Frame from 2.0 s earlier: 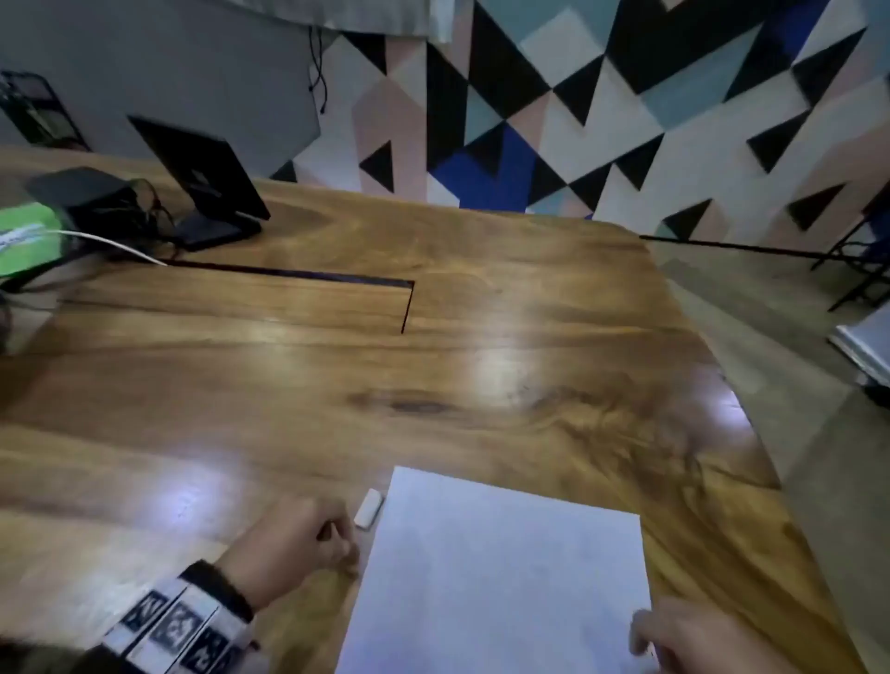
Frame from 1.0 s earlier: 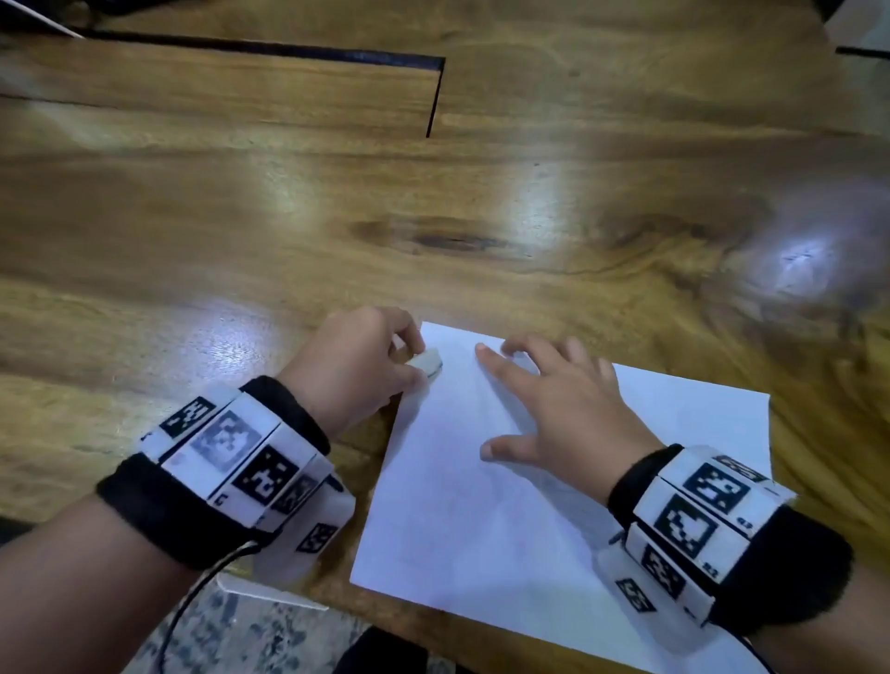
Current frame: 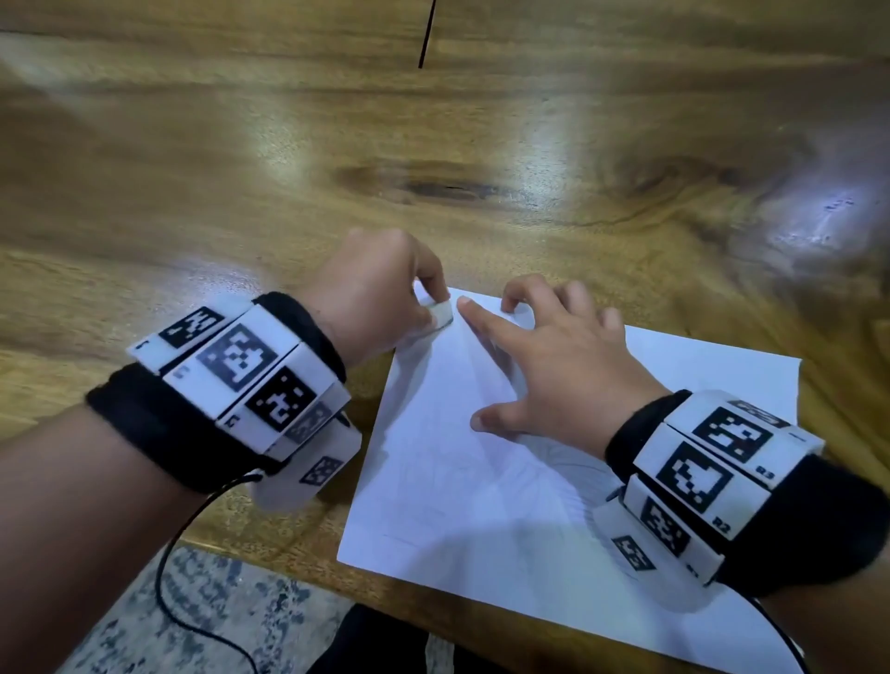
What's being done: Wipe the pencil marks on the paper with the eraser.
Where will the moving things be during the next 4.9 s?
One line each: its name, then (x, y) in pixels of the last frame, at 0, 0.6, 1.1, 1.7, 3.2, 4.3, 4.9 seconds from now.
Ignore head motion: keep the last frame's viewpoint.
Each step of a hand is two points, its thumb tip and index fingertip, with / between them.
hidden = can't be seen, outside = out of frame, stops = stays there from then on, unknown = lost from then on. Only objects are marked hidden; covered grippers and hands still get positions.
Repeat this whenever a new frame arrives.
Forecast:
small white eraser: (437, 315) (431, 335) (420, 367) (426, 360) (444, 341) (434, 336) (427, 369)
left hand: (444, 312)/(447, 302) (436, 335)/(439, 325) (419, 371)/(424, 364) (432, 357)/(438, 350) (445, 340)/(451, 330) (427, 332)/(435, 329) (426, 367)/(426, 362)
right hand: (464, 421)/(454, 295) (461, 423)/(455, 294) (469, 422)/(452, 292) (474, 424)/(452, 294) (475, 420)/(465, 295) (475, 419)/(465, 292) (491, 410)/(464, 297)

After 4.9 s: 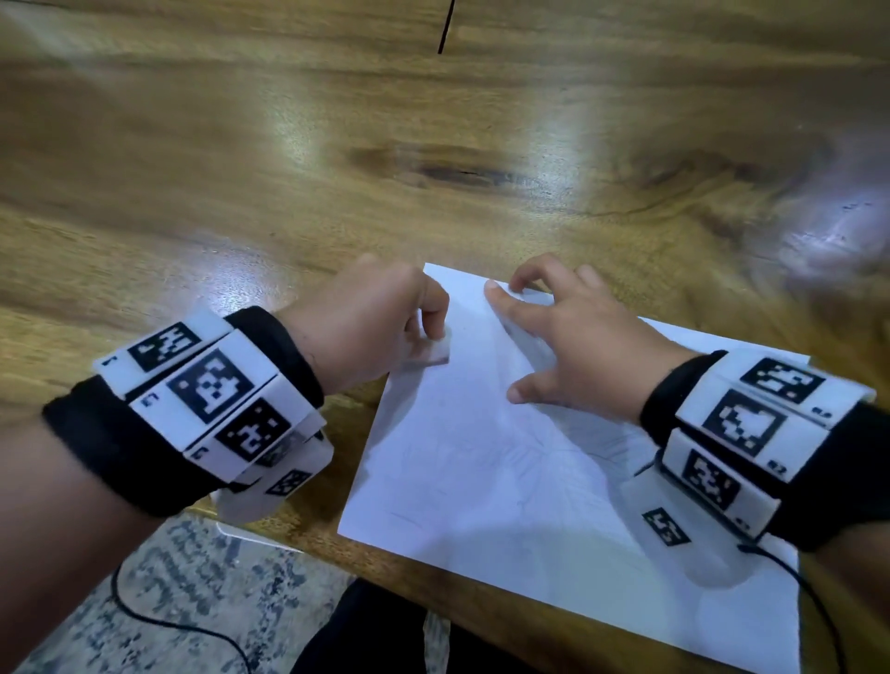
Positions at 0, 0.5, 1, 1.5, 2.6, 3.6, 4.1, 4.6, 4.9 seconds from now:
small white eraser: (434, 349) (450, 297) (446, 328) (429, 371) (447, 317) (462, 301) (469, 293) (458, 298) (440, 386)
left hand: (433, 348)/(434, 343) (444, 299)/(455, 291) (436, 325)/(444, 325) (422, 370)/(427, 369) (449, 321)/(450, 311) (457, 300)/(466, 293) (472, 286)/(474, 286) (457, 289)/(460, 284) (451, 383)/(446, 380)
right hand: (496, 393)/(474, 281) (520, 382)/(477, 290) (521, 381)/(476, 288) (520, 381)/(478, 284) (520, 383)/(472, 290) (509, 394)/(470, 291) stops

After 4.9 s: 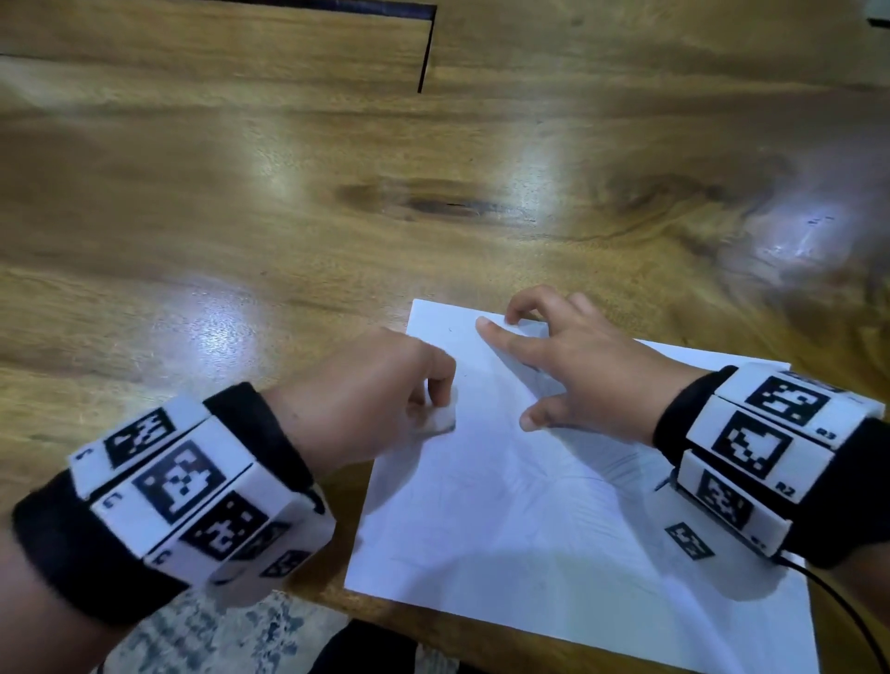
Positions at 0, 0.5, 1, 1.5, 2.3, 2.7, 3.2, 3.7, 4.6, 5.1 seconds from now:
small white eraser: (439, 417) (455, 423) (453, 397) (450, 347) (437, 363) (431, 395) (458, 330) (453, 415) (490, 332) (515, 387)
left hand: (451, 413)/(445, 411) (466, 425)/(455, 426) (456, 388)/(459, 385) (433, 337)/(456, 340) (427, 362)/(441, 360) (427, 394)/(435, 394) (461, 324)/(461, 320) (459, 413)/(454, 417) (485, 325)/(492, 323) (510, 382)/(509, 386)
right hand: (509, 419)/(464, 315) (507, 418)/(467, 314) (509, 419)/(466, 315) (509, 417)/(465, 317) (507, 419)/(467, 316) (507, 418)/(467, 315) (509, 420)/(467, 316) (533, 418)/(492, 325) stops

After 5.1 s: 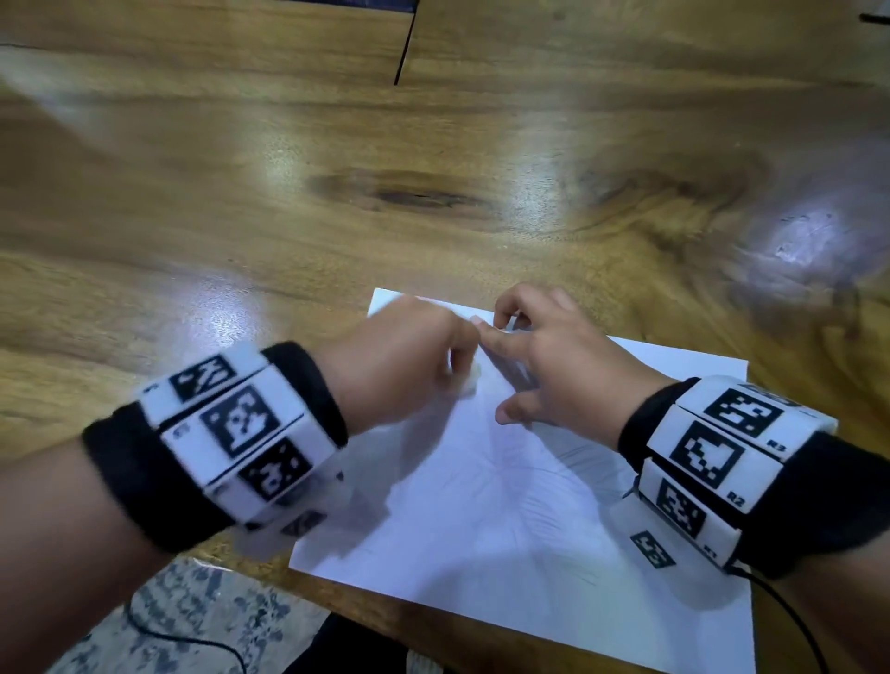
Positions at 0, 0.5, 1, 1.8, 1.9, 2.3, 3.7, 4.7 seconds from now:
small white eraser: (466, 377) (450, 401) (424, 337) (434, 360) (442, 336) (460, 357) (424, 410) (449, 345)
left hand: (460, 371)/(460, 375) (439, 384)/(452, 388) (410, 323)/(426, 324) (428, 367)/(437, 353) (453, 341)/(448, 325) (462, 359)/(462, 351) (432, 412)/(433, 400) (454, 335)/(452, 327)
right hand: (480, 412)/(453, 317) (482, 415)/(455, 318) (482, 412)/(454, 315) (482, 412)/(457, 315) (484, 413)/(464, 318) (485, 417)/(471, 330) stops

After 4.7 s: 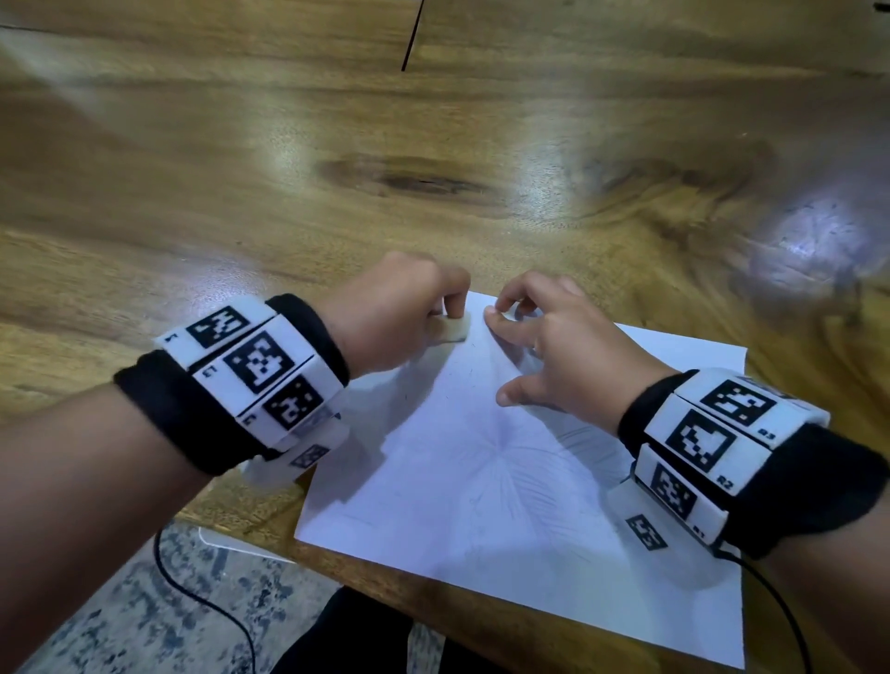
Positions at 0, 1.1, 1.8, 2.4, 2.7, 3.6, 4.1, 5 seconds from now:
small white eraser: (452, 328) (461, 341) (450, 342) (492, 371) (481, 337) (507, 408) (482, 351) (456, 415)
left hand: (457, 318)/(455, 310) (468, 333)/(457, 329) (450, 330)/(442, 331) (499, 360)/(487, 361) (483, 317)/(480, 319) (504, 395)/(501, 397) (483, 336)/(487, 333) (464, 405)/(459, 400)
right hand: (483, 394)/(468, 310) (482, 394)/(469, 310) (496, 399)/(483, 307) (519, 408)/(509, 310) (516, 408)/(508, 314) stops

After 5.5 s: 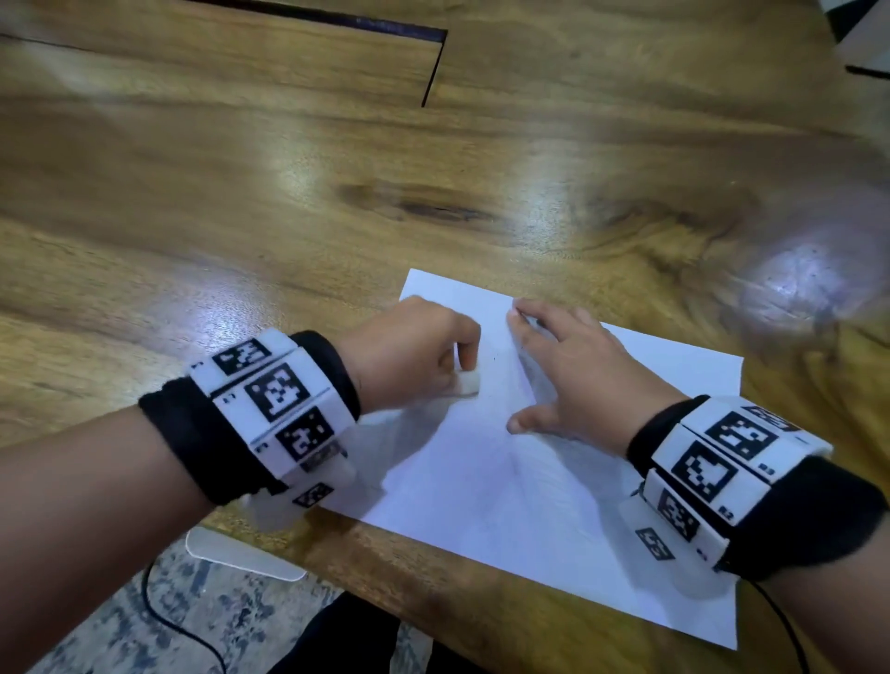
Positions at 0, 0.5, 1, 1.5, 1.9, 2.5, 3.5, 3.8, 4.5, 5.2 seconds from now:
small white eraser: (464, 382) (412, 378) (395, 432) (401, 424) (399, 446) (398, 426) (426, 378) (425, 423) (410, 515) (390, 482)
left hand: (463, 374)/(472, 365) (418, 373)/(409, 376) (394, 432)/(395, 431) (395, 421)/(403, 425) (407, 452)/(417, 433) (390, 424)/(410, 419) (426, 373)/(431, 369) (436, 427)/(434, 419) (423, 505)/(429, 501) (403, 486)/(391, 491)
right hand: (495, 424)/(502, 300) (500, 418)/(501, 300) (500, 418)/(492, 305) (499, 420)/(492, 307) (498, 421)/(487, 309) (499, 447)/(490, 307) stops

